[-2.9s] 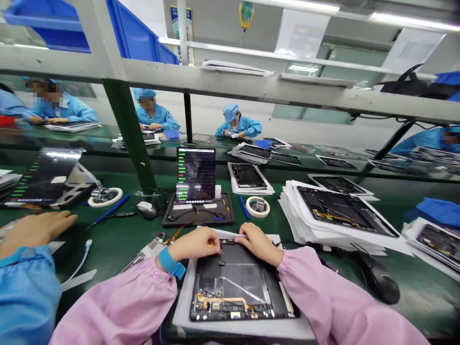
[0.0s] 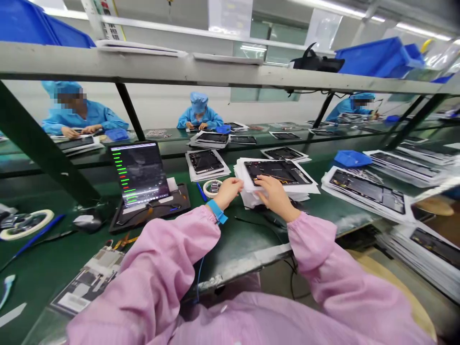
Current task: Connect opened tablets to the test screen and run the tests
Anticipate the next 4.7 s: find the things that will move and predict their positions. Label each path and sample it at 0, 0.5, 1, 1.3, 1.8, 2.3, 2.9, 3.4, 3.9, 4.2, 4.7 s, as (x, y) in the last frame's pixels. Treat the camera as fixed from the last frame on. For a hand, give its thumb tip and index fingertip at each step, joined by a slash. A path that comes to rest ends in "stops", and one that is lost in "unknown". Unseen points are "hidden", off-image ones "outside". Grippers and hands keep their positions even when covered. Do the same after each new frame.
opened black tablet on white foam sheet: (277, 172) (279, 169) (270, 175) (230, 216) (189, 246) (195, 248) stops
yellow flex ribbon cable: (128, 241) (128, 241) (136, 234) (141, 229) (148, 221) (161, 238) (166, 241) (169, 242) (158, 242) (157, 243) hidden
left hand: (243, 182)/(244, 186) (255, 167)/(257, 171) (239, 178)/(232, 181) (169, 215)/(165, 208) (159, 226)/(160, 225) (163, 237)/(166, 239) (162, 243)/(167, 244) (168, 242)/(169, 244) (167, 218)/(166, 216) (154, 187)/(150, 174) (201, 211)/(199, 213)
right hand: (257, 191)/(254, 184) (256, 200)/(252, 195) unknown

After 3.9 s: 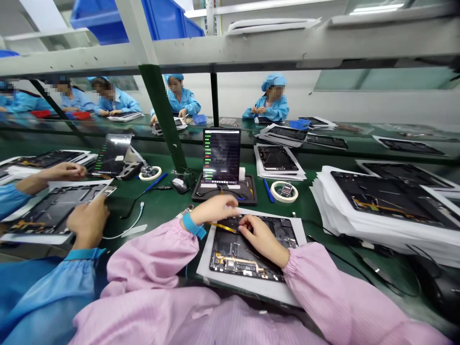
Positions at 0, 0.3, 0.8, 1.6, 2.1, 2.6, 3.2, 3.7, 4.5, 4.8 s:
thin black cable with plug: hidden hidden hidden (324, 245) (309, 257) (309, 256) (308, 255) (314, 257) (308, 254) (307, 254)
left hand: (238, 210)/(236, 207) (229, 176)/(229, 162) (271, 216)/(267, 216) (275, 219)/(270, 223) (274, 221)/(270, 223) (277, 221)/(274, 223) (277, 220)/(273, 223) (276, 221)/(270, 225) (279, 216)/(276, 218) (211, 165)/(214, 162)
right hand: (241, 227)/(241, 228) (241, 228)/(241, 227) (283, 245)/(285, 246) (320, 243)/(315, 243) (308, 258)/(305, 255) (311, 260)/(303, 257) (310, 259)/(302, 258) (320, 260)/(309, 252) (311, 260)/(304, 253) (309, 261)/(304, 254)

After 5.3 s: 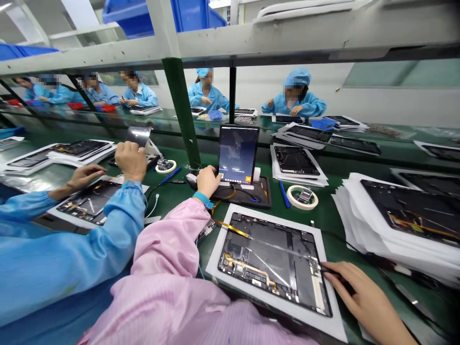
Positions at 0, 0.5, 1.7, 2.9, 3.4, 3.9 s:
black USB cable: (328, 233) (328, 233) (328, 233) (320, 230) (334, 274) (332, 270)
left hand: (222, 174)/(218, 172) (233, 178)/(230, 164) (241, 173)/(240, 159) (286, 231)/(276, 230) stops
right hand: (329, 278)/(322, 268) (328, 278)/(322, 267) (328, 278)/(322, 268) (328, 240)/(311, 228) (331, 272)/(329, 273) (320, 279)/(320, 258)

